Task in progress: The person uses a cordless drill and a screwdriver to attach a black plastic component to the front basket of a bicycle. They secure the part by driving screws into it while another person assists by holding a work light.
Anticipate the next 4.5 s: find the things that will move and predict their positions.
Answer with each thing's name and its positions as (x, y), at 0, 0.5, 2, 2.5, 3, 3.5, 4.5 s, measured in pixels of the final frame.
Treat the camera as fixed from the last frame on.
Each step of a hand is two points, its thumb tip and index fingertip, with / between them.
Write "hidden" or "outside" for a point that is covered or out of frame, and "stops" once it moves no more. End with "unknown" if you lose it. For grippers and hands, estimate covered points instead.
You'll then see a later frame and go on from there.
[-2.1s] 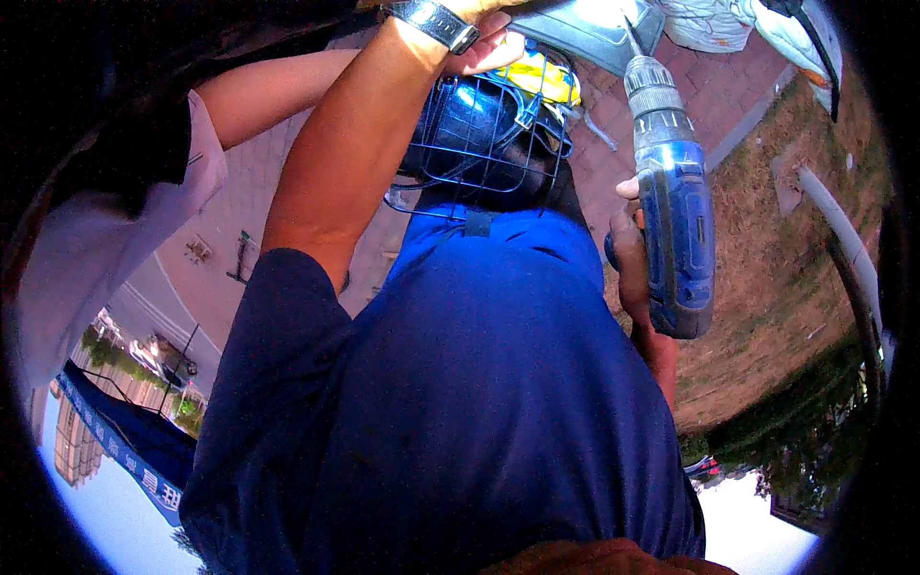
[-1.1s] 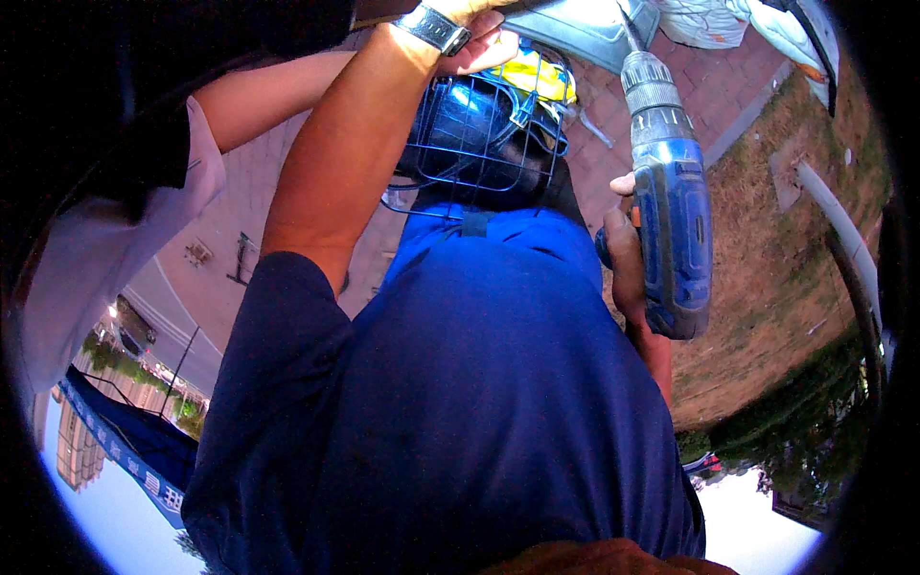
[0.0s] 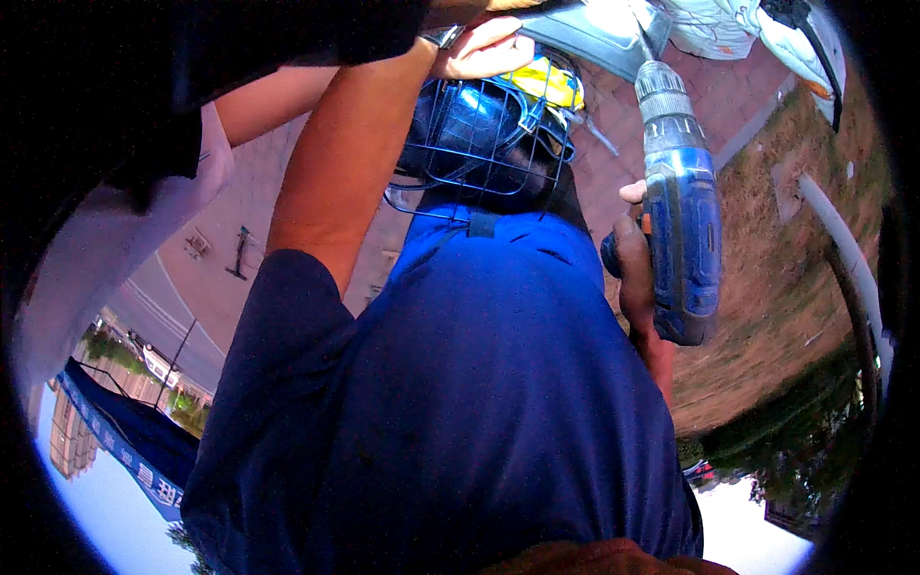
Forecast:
blue cordless drill: (678, 206) (666, 206) (630, 199) (628, 203) (630, 205) (633, 202) (637, 200)
right hand: (618, 219)/(635, 185) (610, 216)/(631, 202) (588, 214)/(636, 161) (589, 219)/(637, 167) (590, 218)/(639, 166) (580, 223)/(632, 167) (582, 218)/(624, 175)

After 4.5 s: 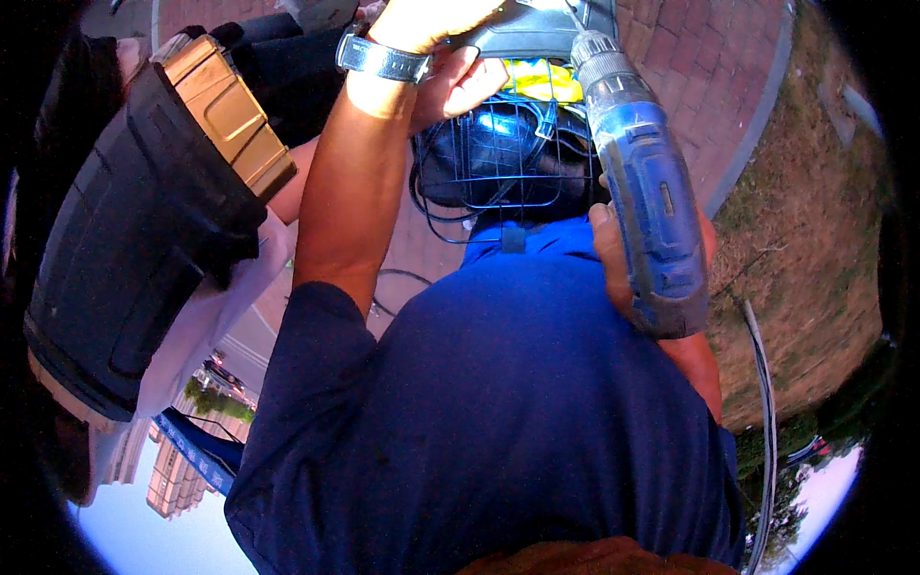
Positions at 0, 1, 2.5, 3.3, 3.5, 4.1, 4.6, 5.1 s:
blue cordless drill: (645, 181) (659, 176) (682, 168) (678, 170) (674, 170) stops
right hand: (594, 218)/(623, 159) (607, 203)/(618, 169) (634, 205)/(637, 176) (620, 204)/(630, 185) (616, 202)/(630, 188) (610, 211)/(630, 197) stops

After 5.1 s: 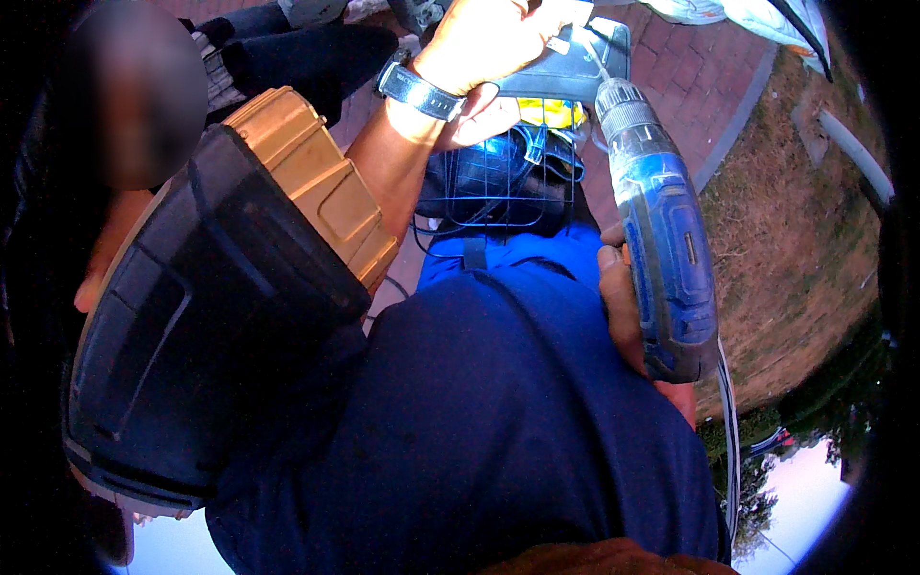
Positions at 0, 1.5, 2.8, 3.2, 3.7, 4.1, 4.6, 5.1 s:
blue cordless drill: (661, 226) (660, 223) (662, 221) (663, 220) (679, 218) (691, 220) (685, 211) (678, 213)
right hand: (607, 247)/(621, 241) (608, 245)/(620, 237) (620, 232)/(626, 222) (615, 237)/(627, 225) (617, 243)/(630, 229) (624, 259)/(639, 237) (625, 241)/(640, 228) (637, 232)/(651, 215)

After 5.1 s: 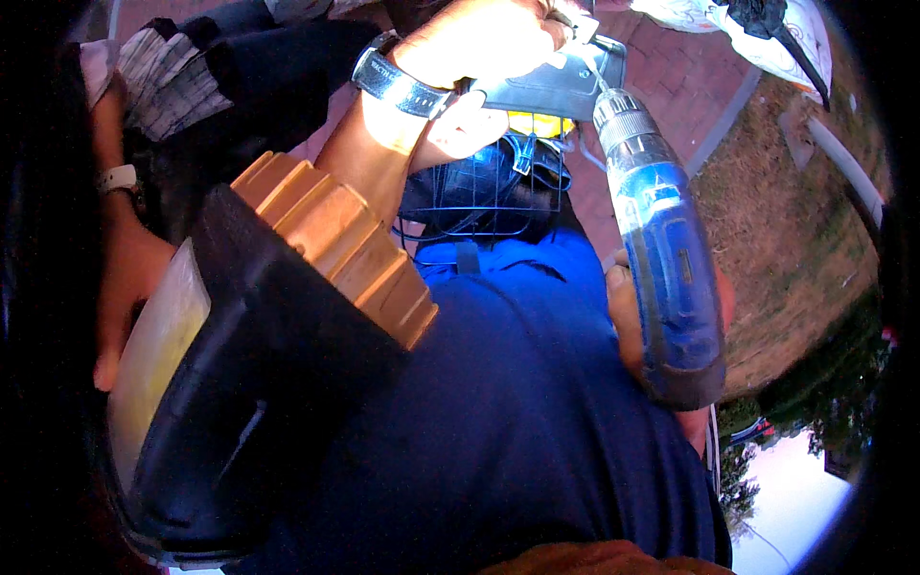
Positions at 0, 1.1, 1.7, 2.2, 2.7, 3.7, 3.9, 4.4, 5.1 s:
blue cordless drill: (664, 244) (659, 247) (659, 242) (663, 245) (666, 245) (650, 258) (634, 263) (634, 261) (637, 250)
black plastic component with metal tab: (555, 79) (553, 81) (556, 80) (556, 80) (551, 76) (531, 83) (536, 79) (541, 91) (532, 68)
left hand: (582, 28)/(581, 37) (584, 23)/(557, 33) (584, 16)/(555, 36) (587, 16)/(549, 37) (591, 12)/(560, 26) (532, 71)/(538, 38) (531, 61)/(530, 31) (536, 82)/(549, 44) (504, 55)/(501, 14)
right hand: (624, 260)/(638, 245) (651, 257)/(657, 233) (640, 291)/(638, 265) (740, 352)/(754, 379) (741, 356)/(753, 397) (661, 306)/(656, 271) (623, 269)/(623, 230) (603, 291)/(610, 254) (603, 279)/(612, 246)

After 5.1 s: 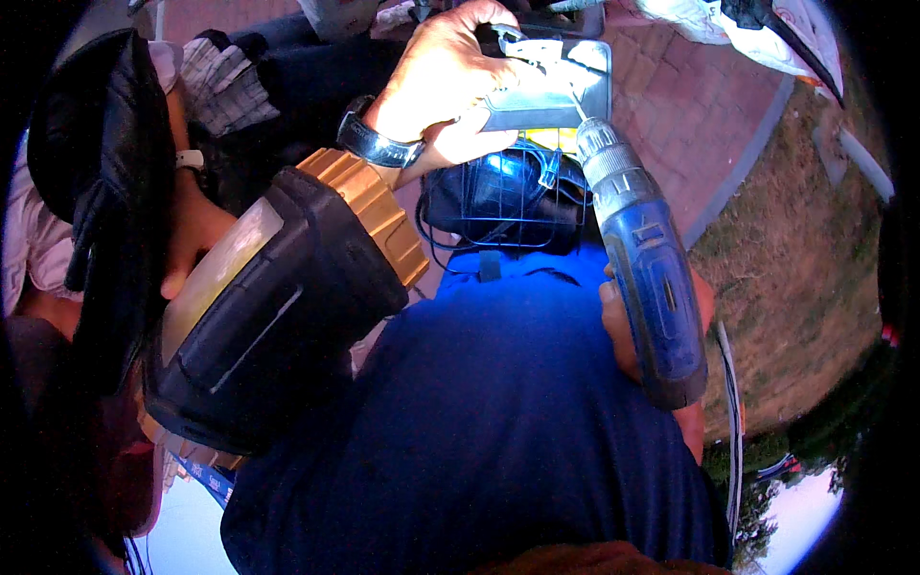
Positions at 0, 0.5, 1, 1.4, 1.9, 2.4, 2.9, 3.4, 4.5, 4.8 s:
blue cordless drill: (647, 257) (679, 228) (666, 220) (659, 216) (655, 213) (680, 205) (676, 225) (683, 220) stops
black plastic component with metal tab: (546, 83) (564, 52) (551, 37) (563, 46) stops
left hand: (520, 72)/(517, 35) (571, 37)/outside (513, 11)/outside (544, 9)/outside (543, 4)/outside (552, 4)/outside (545, 11)/outside outside (550, 2)/outside (551, 4)/outside
right hand: (613, 285)/(623, 254) (625, 260)/(640, 254) (612, 246)/(628, 241) (602, 244)/(614, 227) (598, 240)/(611, 226) (625, 227)/(621, 207) (615, 254)/(625, 241) (612, 244)/(629, 209) (630, 252)/(650, 226) (628, 256)/(649, 230)

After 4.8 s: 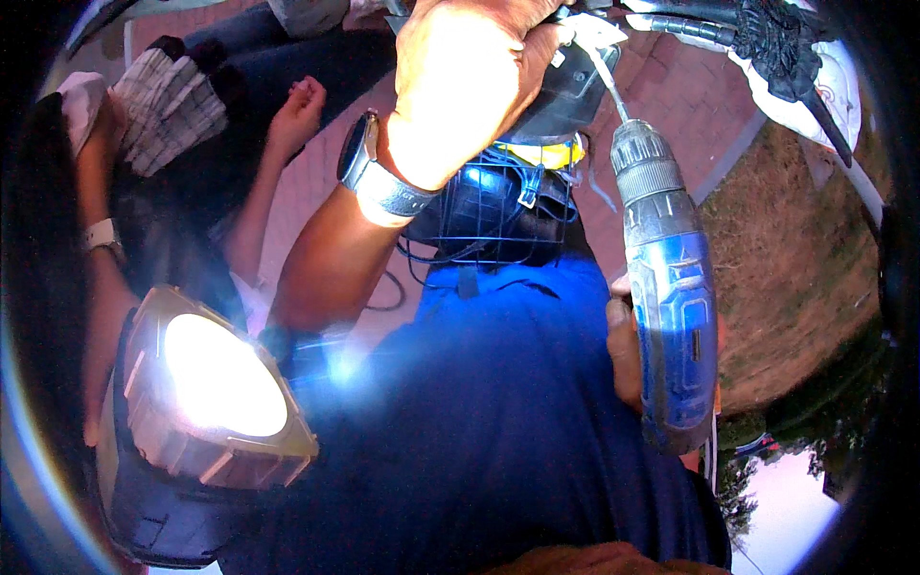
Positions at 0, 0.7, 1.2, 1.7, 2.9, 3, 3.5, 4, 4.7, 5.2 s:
blue cordless drill: (670, 280) (673, 282) (671, 280) (688, 277) (711, 250) (711, 248) (700, 246) (672, 241) (663, 236) (647, 224)
black plastic component with metal tab: (561, 86) (559, 82) (564, 80) (562, 82) (565, 86) (564, 88) (577, 76) (556, 87) stops
left hand: (555, 31)/outside (553, 30)/outside (556, 30)/outside (557, 31)/outside (549, 42)/outside (550, 46)/outside (553, 70)/(547, 18) (649, 139)/(662, 106) (626, 98)/(661, 110) (659, 127)/(675, 103)
right hand: (609, 307)/(633, 288) (612, 306)/(635, 283) (614, 306)/(635, 280) (621, 300)/(643, 274) (721, 297)/(686, 250) (720, 297)/(684, 250) (719, 291)/(679, 253) (702, 253)/(668, 250) (693, 234)/(649, 239) (674, 210)/(620, 240)

